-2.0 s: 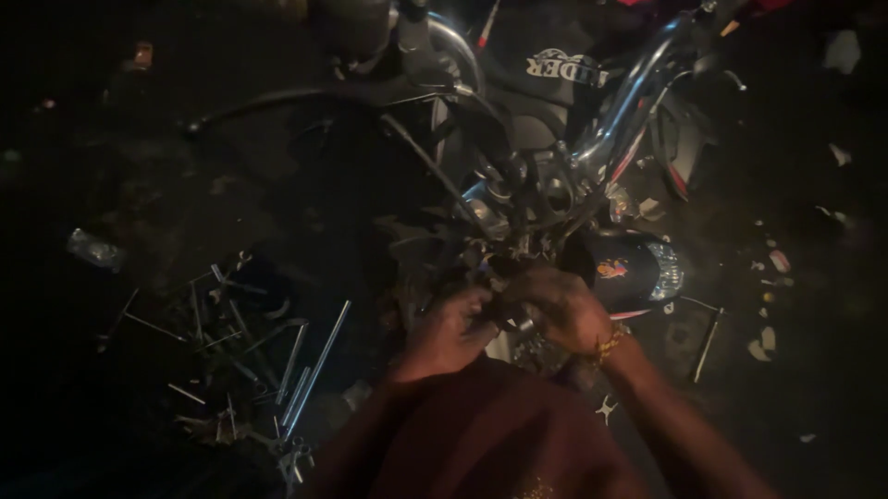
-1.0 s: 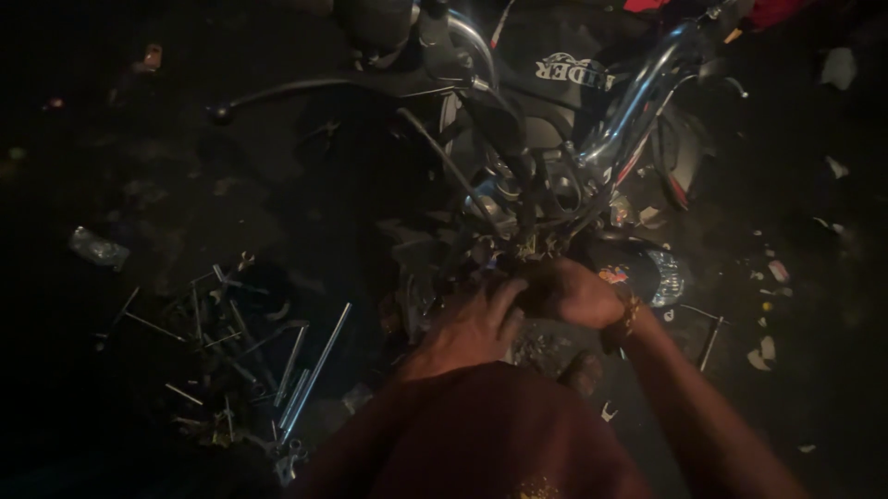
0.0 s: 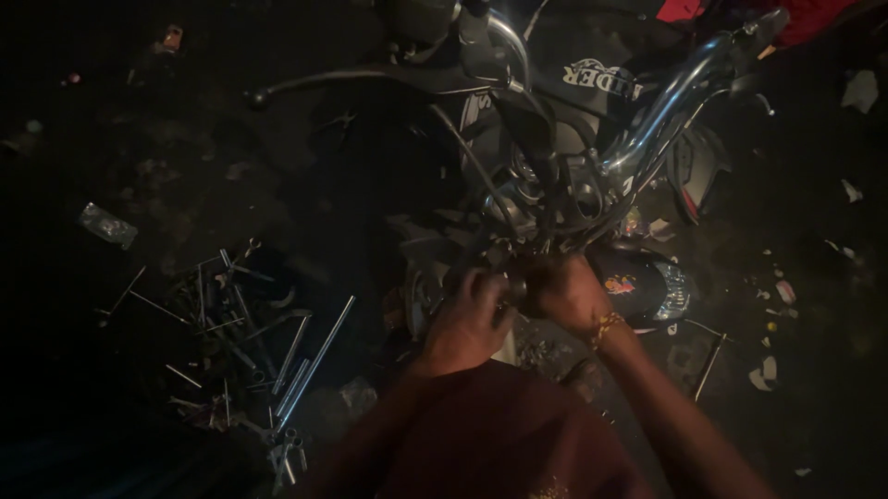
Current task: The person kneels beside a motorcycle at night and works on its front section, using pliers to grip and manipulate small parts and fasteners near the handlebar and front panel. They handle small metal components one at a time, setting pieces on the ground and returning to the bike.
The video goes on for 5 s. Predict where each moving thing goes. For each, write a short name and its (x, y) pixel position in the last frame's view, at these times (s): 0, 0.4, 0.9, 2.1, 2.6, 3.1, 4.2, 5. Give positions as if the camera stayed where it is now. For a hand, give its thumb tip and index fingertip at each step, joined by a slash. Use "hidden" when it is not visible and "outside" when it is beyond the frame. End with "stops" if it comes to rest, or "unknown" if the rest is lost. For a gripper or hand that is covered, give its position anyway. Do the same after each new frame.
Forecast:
roll of black electrical tape: (519, 290) (536, 292) (532, 303) (533, 288) (539, 315) (498, 308) (522, 305) (524, 319)
left hand: (511, 316)/(502, 279) (505, 332)/(516, 286) (503, 319)/(516, 293) (507, 329)/(519, 300) (514, 310)/(505, 292) (506, 325)/(509, 296) (504, 315)/(504, 291) (503, 347)/(504, 323)
right hand: (533, 291)/(518, 268) (534, 301)/(524, 299) (534, 316)/(525, 281) (533, 294)/(517, 273) (536, 326)/(520, 280) (530, 304)/(520, 293) (522, 332)/(524, 302) (544, 327)/(540, 308)

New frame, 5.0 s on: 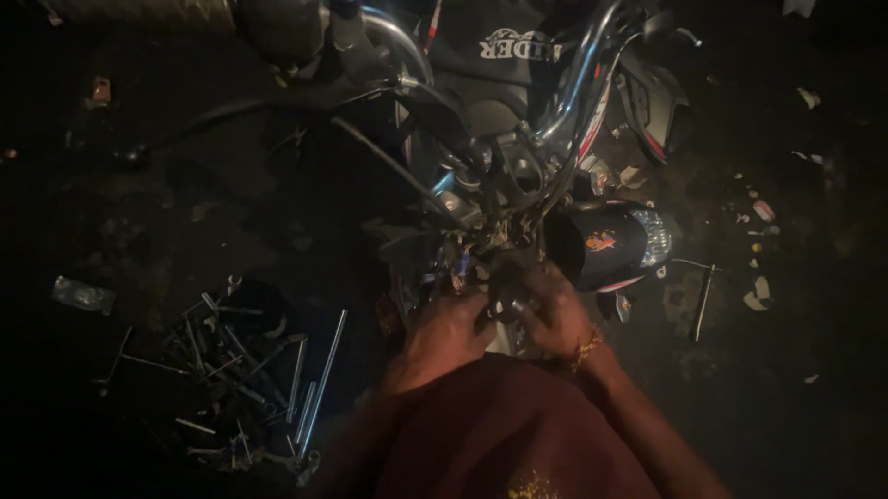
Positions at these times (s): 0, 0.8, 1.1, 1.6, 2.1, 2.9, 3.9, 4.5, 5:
roll of black electrical tape: (505, 302) (493, 269) (488, 302) (507, 290) (515, 293) (495, 314) (511, 280) (498, 312) (502, 292)
left hand: (489, 335)/(487, 310) (486, 298)/(495, 283) (479, 286)/(486, 270) (488, 319)/(482, 308) (484, 303)/(492, 282) (483, 284)/(476, 280) (475, 305)/(491, 266) (479, 293)/(484, 285) (472, 301)/(470, 278)
right hand: (526, 306)/(518, 288) (509, 299)/(503, 279) (499, 304)/(507, 265) (513, 291)/(502, 267) (516, 300)/(500, 280) (505, 302)/(506, 267) (501, 297)/(491, 264) (513, 302)/(519, 270) (507, 292)/(500, 277)

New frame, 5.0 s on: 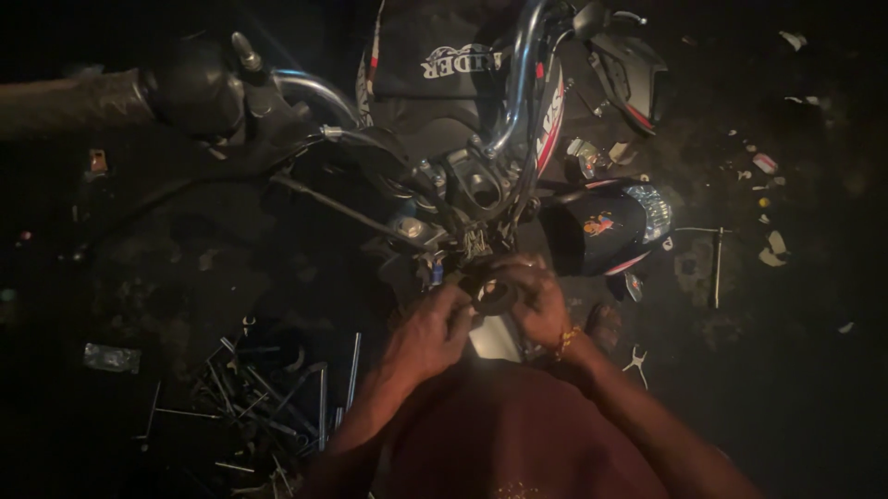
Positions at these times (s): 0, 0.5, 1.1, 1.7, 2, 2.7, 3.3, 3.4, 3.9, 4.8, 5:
roll of black electrical tape: (494, 294) (493, 282) (492, 302) (491, 282) (495, 291) (500, 299) (514, 327) (512, 333) (511, 329) (554, 358) (553, 359)
wiring harness with connectors: (454, 279) (456, 275) (460, 273) (457, 279) (456, 276) (462, 273) (453, 293) stops
left hand: (464, 308)/(460, 285) (479, 305)/(470, 277) (476, 284)/(476, 278) (479, 315)/(472, 303) (470, 311)/(478, 279) (479, 293)/(482, 286) (487, 328)/(490, 323) (484, 335)/(484, 323) (482, 331)/(486, 330) (500, 344)/(491, 336) (495, 332)/(492, 331)
right hand: (500, 293)/(490, 279) (488, 285)/(484, 265) (489, 303)/(490, 277) (483, 288)/(483, 258) (494, 294)/(482, 271) (497, 304)/(496, 266) (503, 330)/(492, 332) (504, 337)/(489, 336) (508, 338)/(511, 335) (565, 336)/(560, 342) (557, 344)/(552, 342)

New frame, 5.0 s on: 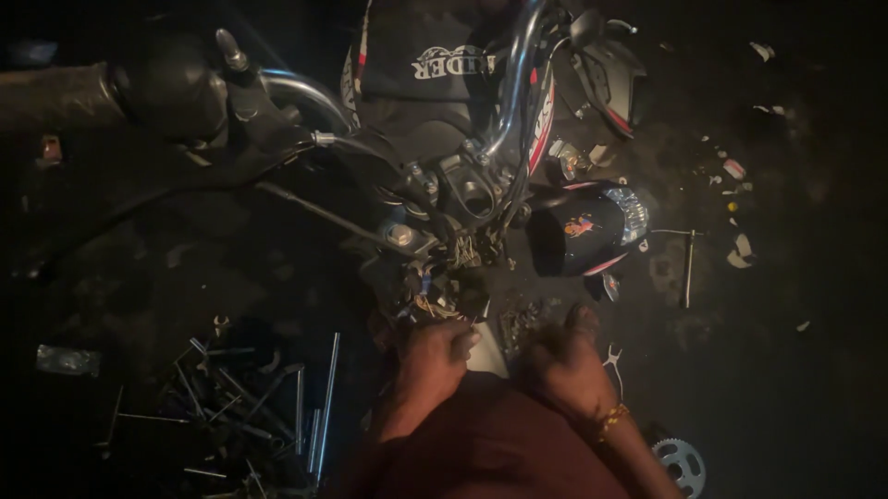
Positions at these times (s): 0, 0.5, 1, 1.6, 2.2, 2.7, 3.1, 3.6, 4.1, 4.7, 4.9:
roll of black electrical tape: (533, 365) (492, 339) (509, 345) (510, 338) hidden hidden hidden hidden hidden hidden hidden
left hand: (477, 337)/(473, 336) (471, 349)/(471, 338) (457, 344)/(466, 337) (465, 336)/(475, 337) (459, 341)/(446, 332) (448, 343)/(436, 348) (449, 341)/(442, 342) (472, 286)/(480, 301) (467, 318)/(465, 320) (456, 326)/(463, 323) (456, 327)/(455, 317)
right hand: (537, 350)/(533, 347) (481, 339)/(483, 338) (493, 320)/(493, 329) (494, 308)/(495, 309) (481, 316)/(467, 288) (481, 292)/(481, 275) (450, 298)/(452, 278) (465, 300)/(463, 290) (480, 274)/(488, 263) (472, 356)/(485, 313) (474, 353)/(474, 334)

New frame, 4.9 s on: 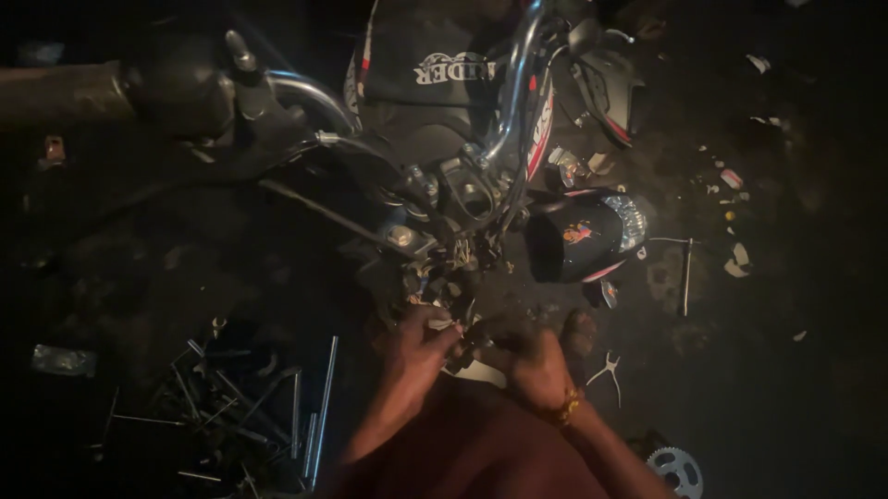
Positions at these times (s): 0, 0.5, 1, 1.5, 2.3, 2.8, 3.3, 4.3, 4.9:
left hand: (458, 329)/(456, 318) (468, 341)/(467, 336) (461, 335)/(460, 338) (449, 335)/(454, 323) (462, 314)/(469, 318) (450, 313)/(455, 313) (442, 315)/(451, 319) (442, 329)/(448, 330) (448, 325)/(450, 323)
right hand: (476, 354)/(476, 335) (478, 365)/(484, 345) (495, 372)/(493, 352) (494, 344)/(490, 331) (463, 284)/(490, 269) (485, 334)/(485, 341) (473, 330)/(472, 340) (477, 340)/(483, 338) (477, 346)/(482, 341)

